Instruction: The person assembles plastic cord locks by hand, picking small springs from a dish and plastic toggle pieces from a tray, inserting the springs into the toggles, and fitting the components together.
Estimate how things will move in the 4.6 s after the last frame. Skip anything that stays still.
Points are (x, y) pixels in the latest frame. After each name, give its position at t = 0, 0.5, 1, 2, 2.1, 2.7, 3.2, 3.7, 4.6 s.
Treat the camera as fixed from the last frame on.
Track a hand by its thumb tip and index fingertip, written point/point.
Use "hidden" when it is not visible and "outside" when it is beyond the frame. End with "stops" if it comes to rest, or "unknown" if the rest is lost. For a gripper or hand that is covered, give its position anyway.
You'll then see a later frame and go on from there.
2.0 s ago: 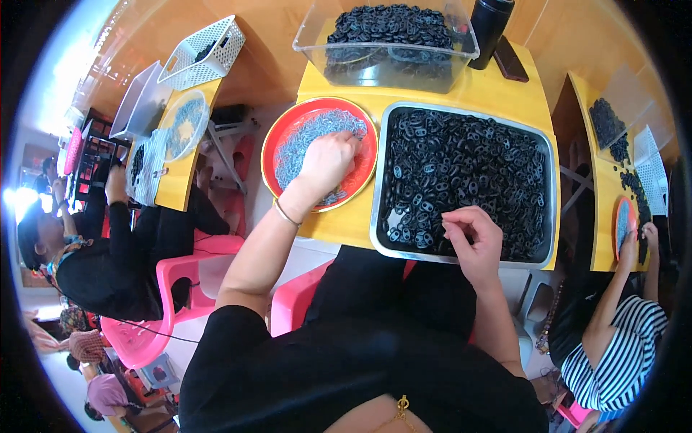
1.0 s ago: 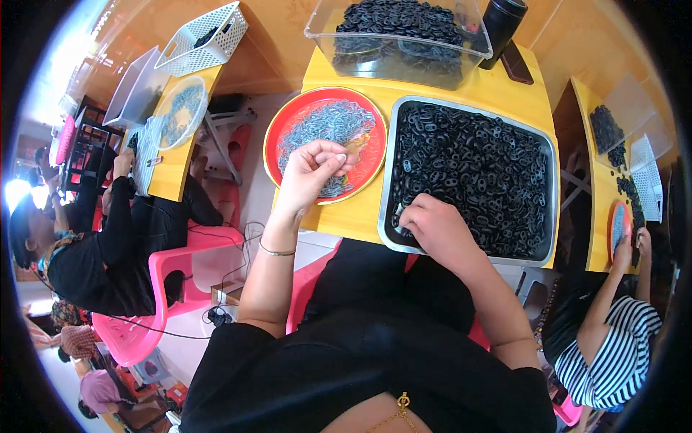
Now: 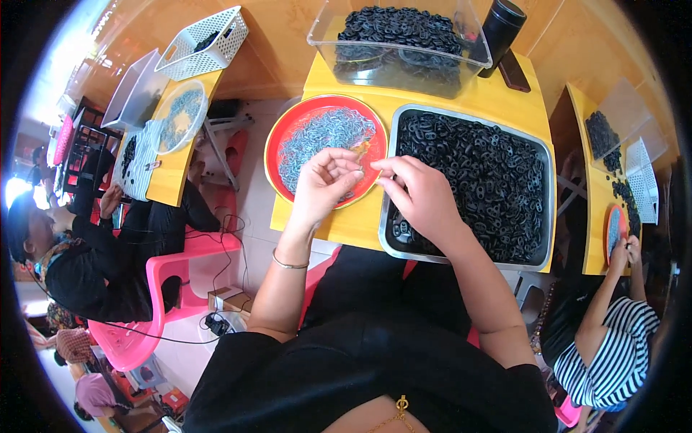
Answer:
small metal spring: (362, 170) (361, 171) (363, 170) (375, 178) (375, 178) (387, 190) (418, 210) (428, 213) (430, 210)
left hand: (361, 172)/(358, 155) (359, 169)/(355, 149) (363, 175)/(360, 161) (374, 180)/(372, 172) (374, 180)/(372, 172) (386, 191)/(383, 183) (413, 213)/(412, 205) (422, 213)/(423, 207) (426, 210)/(428, 206)
right hand: (387, 182)/(385, 169) (374, 169)/(371, 162) (375, 167)/(376, 163) (414, 228)/(414, 219) (414, 226)/(414, 219) (417, 217)/(417, 214) (430, 209)/(428, 196) (438, 213)/(445, 194) (442, 212)/(444, 198)

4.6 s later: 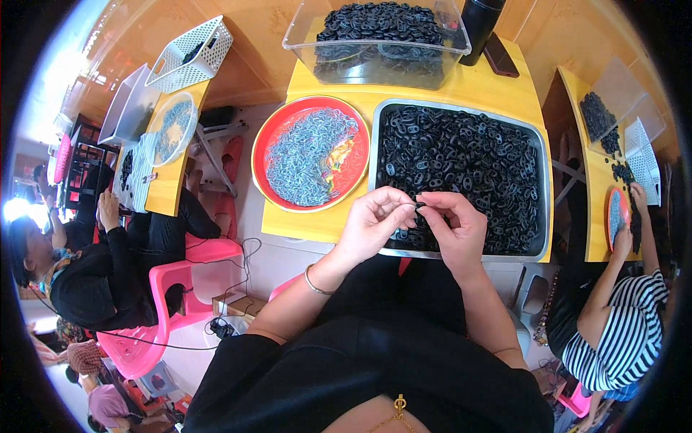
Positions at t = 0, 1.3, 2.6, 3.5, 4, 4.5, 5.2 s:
black plastic toggle: (419, 206) (421, 204) (416, 204) (417, 212) (414, 222) (410, 237) (406, 231)
left hand: (411, 205)/(413, 202) (413, 204)/(416, 202) (407, 203)/(409, 190) (410, 212)/(413, 201) (405, 217)/(411, 211) (405, 228)/(402, 206) (401, 223)/(398, 201)
right hand: (427, 207)/(429, 192) (427, 207)/(430, 187) (431, 214)/(432, 199) (423, 217)/(431, 206) (415, 232)/(420, 205) (415, 246)/(413, 221) (412, 239)/(409, 213)

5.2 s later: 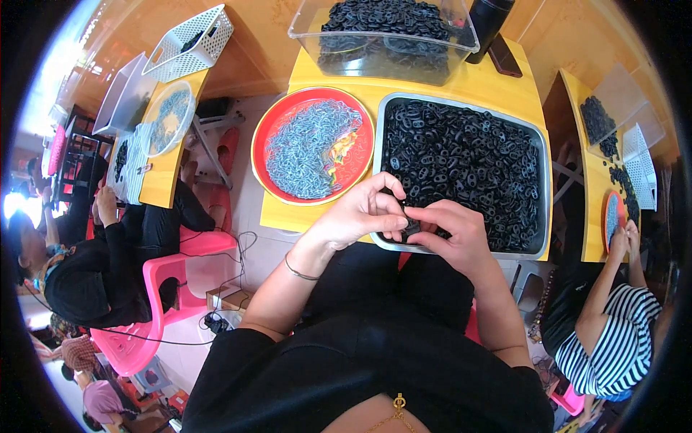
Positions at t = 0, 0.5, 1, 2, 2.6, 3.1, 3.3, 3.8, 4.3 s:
black plastic toggle: (411, 226) (409, 216) (407, 219) (410, 193) (411, 194) (411, 196) (410, 197) (409, 200) (412, 204)
left hand: (406, 218)/(404, 195) (404, 208)/(404, 196) (405, 210)/(399, 191) (403, 195)/(400, 177) (402, 193)/(401, 183) (402, 195)/(402, 186) (402, 195)/(401, 187) (402, 200)/(401, 192) (403, 206)/(404, 198)
right hand: (417, 235)/(415, 208) (414, 224)/(416, 198) (409, 226)/(413, 204) (413, 203)/(414, 178) (414, 206)/(418, 181) (415, 204)/(426, 198) (415, 204)/(425, 198) (413, 206)/(425, 201) (414, 211)/(425, 207)

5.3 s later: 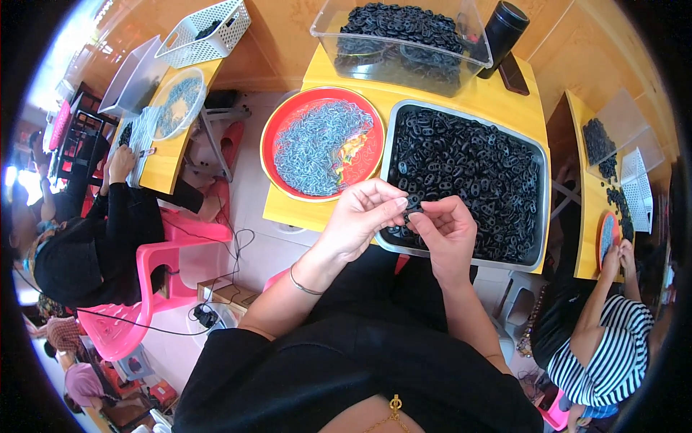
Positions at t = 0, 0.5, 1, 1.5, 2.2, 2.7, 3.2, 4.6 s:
black plastic toggle: (413, 205) (411, 207) (412, 208) (411, 209) (408, 226) (409, 222) hidden hidden
left hand: (402, 199)/(404, 194) (400, 200)/(402, 195) (401, 204)/(403, 197) (401, 206)/(403, 201) (403, 219)/(395, 205) (404, 215)/(400, 201) (400, 36)/(398, 33) (371, 164)/(365, 160)
right hand: (417, 215)/(426, 204) (416, 217)/(427, 208) (415, 216)/(431, 213) (413, 218)/(430, 209) (408, 233)/(411, 209) (408, 230)/(413, 206) (436, 210)/(439, 187) (421, 214)/(419, 208)

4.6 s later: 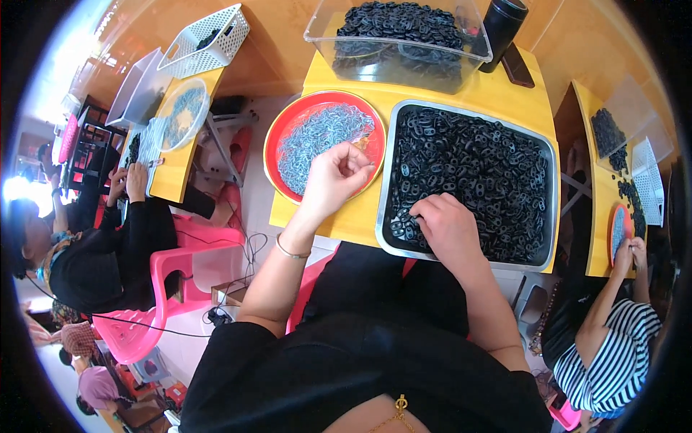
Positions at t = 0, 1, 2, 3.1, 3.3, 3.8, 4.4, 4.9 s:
small metal spring: (372, 165) (399, 195) (422, 203) (422, 206) (421, 205) (419, 203) (417, 211) (419, 213)
left hand: (373, 168)/(367, 164) (395, 198)/(395, 188) (417, 203)/(417, 193) (419, 205)/(420, 188) (419, 200)/(418, 179) (420, 207)/(422, 198) (418, 214)/(416, 205) (419, 215)/(415, 204)
right hand: (425, 216)/(423, 211) (422, 221)/(420, 215) (437, 206)/(436, 192) (432, 209)/(434, 197) (436, 205)/(435, 194) (434, 207)/(434, 197) (435, 210)/(436, 203) (436, 210)/(439, 207)

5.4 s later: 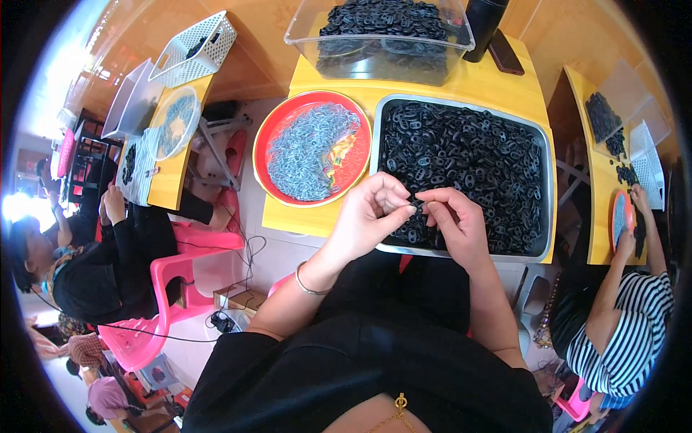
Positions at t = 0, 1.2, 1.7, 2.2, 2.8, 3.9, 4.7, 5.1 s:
black plastic toggle: (416, 204) (433, 197) (421, 199) (421, 201) (418, 200) (424, 203) (420, 211) (420, 220)
left hand: (414, 208)/(408, 193) (415, 203)/(418, 196) (409, 194)/(415, 181) (409, 197)/(415, 184) (410, 200)/(412, 184) (417, 205)/(420, 193) (415, 203)/(418, 194) (417, 210)/(412, 197)
right hand: (434, 203)/(424, 195) (444, 197)/(439, 183) (433, 204)/(435, 191) (435, 206)/(436, 192) (431, 207)/(432, 197) (431, 207)/(437, 203) (420, 222)/(424, 192) (419, 228)/(422, 203)

